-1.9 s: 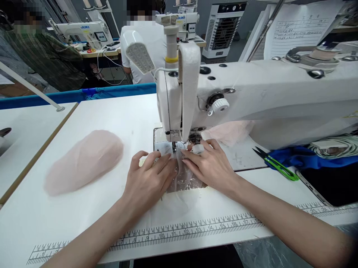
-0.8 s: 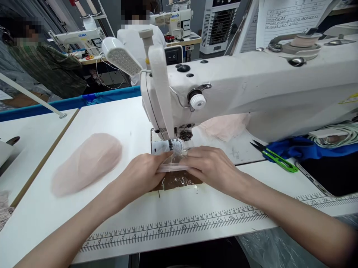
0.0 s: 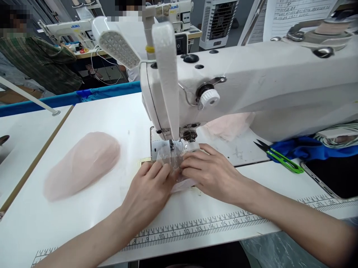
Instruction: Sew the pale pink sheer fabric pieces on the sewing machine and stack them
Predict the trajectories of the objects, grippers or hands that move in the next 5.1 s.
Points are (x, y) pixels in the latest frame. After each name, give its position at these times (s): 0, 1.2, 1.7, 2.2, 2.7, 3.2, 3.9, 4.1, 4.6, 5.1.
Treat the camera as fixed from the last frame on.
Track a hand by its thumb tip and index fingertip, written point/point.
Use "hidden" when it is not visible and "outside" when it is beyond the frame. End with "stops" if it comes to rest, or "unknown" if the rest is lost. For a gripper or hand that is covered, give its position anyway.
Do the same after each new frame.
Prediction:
pale pink sheer fabric piece: (176, 170) (176, 163) (174, 159) (171, 157) (174, 166) (174, 163) (174, 159) (174, 157) (173, 155) (171, 154)
left hand: (173, 178)/(180, 171) (169, 169)/(179, 160) (167, 163)/(176, 153) (169, 156)/(178, 156) (171, 173)/(178, 165) (170, 169)/(178, 161) (164, 169)/(177, 161) (164, 167)/(175, 160) (164, 164)/(175, 157) (165, 161)/(175, 153)
right hand: (189, 169)/(184, 175) (188, 161)/(181, 167) (185, 155)/(178, 159) (181, 154)/(176, 155) (184, 163)/(180, 169) (184, 160)/(180, 166) (183, 157)/(178, 162) (184, 157)/(177, 161) (184, 154)/(178, 158) (186, 153)/(179, 155)

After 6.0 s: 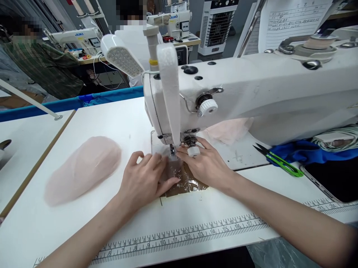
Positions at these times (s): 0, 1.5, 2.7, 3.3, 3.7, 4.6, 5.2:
pale pink sheer fabric piece: (171, 164) (177, 171) (175, 171) (175, 173) (174, 171) (175, 168) (174, 163)
left hand: (176, 174)/(168, 160) (176, 173)/(178, 162) (170, 177)/(177, 172) (171, 175)/(175, 165) (171, 175)/(175, 164) (170, 174)/(175, 165) (168, 176)/(177, 166)
right hand: (189, 156)/(177, 157) (182, 159)/(184, 160) (179, 183)/(177, 172) (185, 176)/(180, 180) (185, 174)/(180, 179) (184, 171)/(179, 174) (183, 170)/(178, 171)

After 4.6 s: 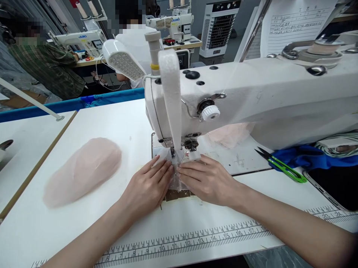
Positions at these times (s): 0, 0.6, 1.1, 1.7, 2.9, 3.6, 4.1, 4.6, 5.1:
pale pink sheer fabric piece: (176, 171) (175, 166) (173, 159) (173, 157) (165, 152) (171, 206) (171, 207) (171, 195) (167, 187)
left hand: (170, 178)/(175, 168) (168, 180)/(177, 170) (170, 174)/(175, 162) (175, 179)/(174, 166) (168, 164)/(169, 151) (165, 175)/(160, 182) (175, 177)/(171, 176) (178, 196)/(177, 184) (172, 176)/(175, 174)
right hand: (184, 175)/(179, 177) (184, 174)/(179, 175) (184, 167)/(176, 166) (188, 168)/(176, 166) (194, 158)/(184, 159) (177, 179)/(178, 168) (178, 182)/(175, 174) (178, 183)/(176, 178) (179, 180)/(179, 177)

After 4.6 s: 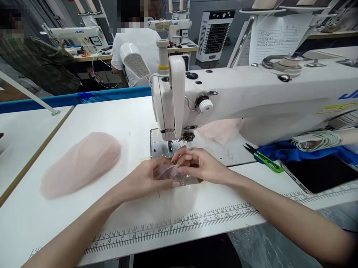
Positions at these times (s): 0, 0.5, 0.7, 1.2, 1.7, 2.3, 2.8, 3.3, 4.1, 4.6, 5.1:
pale pink sheer fabric piece: (171, 182) (167, 175) (166, 177) (170, 182) (170, 189) (171, 190) (171, 191) (169, 191) (167, 187) (169, 185) (166, 178)
left hand: (177, 182)/(175, 174) (171, 166)/(173, 164) (173, 167)/(177, 165) (172, 172)/(171, 171) (172, 168)/(177, 167) (171, 166)/(176, 167) (170, 166)/(171, 169) (169, 168)/(171, 171) (171, 168)/(169, 152) (167, 175)/(177, 164) (168, 164)/(176, 158)
right hand: (177, 170)/(175, 167) (177, 168)/(177, 167) (174, 174)/(175, 163) (177, 167)/(179, 165) (179, 166)/(178, 167) (179, 167)/(176, 165) (177, 169)/(174, 166) (178, 170)/(175, 169) (178, 161)/(178, 165) (180, 155)/(176, 158) (185, 160)/(178, 158)

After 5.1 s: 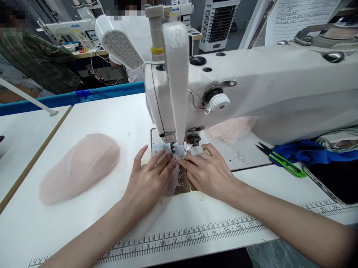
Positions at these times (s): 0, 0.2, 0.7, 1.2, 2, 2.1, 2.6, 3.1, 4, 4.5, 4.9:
pale pink sheer fabric piece: (168, 185) (167, 184) (168, 184) (167, 183) (171, 168) (171, 164) (170, 168) (174, 173) (173, 167) (172, 165) (172, 163)
left hand: (169, 169)/(178, 162) (169, 166)/(178, 159) (169, 166)/(178, 158) (170, 166)/(177, 159) (162, 167)/(170, 167) (172, 166)/(175, 159) (174, 169)/(175, 171) (170, 181)/(181, 171) (168, 171)/(178, 160) (167, 178)/(181, 167) (166, 175)/(178, 165)
right hand: (188, 164)/(180, 161) (188, 162)/(178, 157) (188, 161)/(179, 156) (187, 159)/(180, 156) (185, 164)/(180, 166) (186, 159)/(180, 160) (185, 162)/(180, 165) (188, 171)/(185, 175) (189, 161)/(181, 166) (186, 164)/(179, 167) (186, 162)/(178, 165)

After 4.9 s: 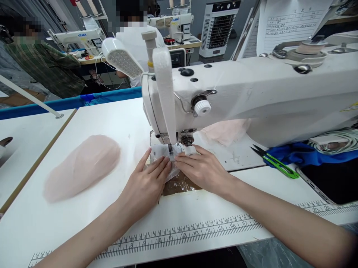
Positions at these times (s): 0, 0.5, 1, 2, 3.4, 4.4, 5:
pale pink sheer fabric piece: (169, 163) (168, 160) (166, 157) (170, 175) (173, 164) (176, 163) (175, 158)
left hand: (163, 175)/(175, 165) (161, 170)/(173, 160) (161, 167)/(171, 157) (163, 167)/(164, 160) (158, 170)/(175, 158) (161, 169)/(174, 156) (161, 170)/(172, 157)
right hand: (182, 163)/(175, 165) (183, 158)/(176, 161) (181, 157)/(177, 160) (181, 163)/(174, 167) (179, 161)/(176, 153) (179, 172)/(175, 161) (180, 164)/(176, 169)

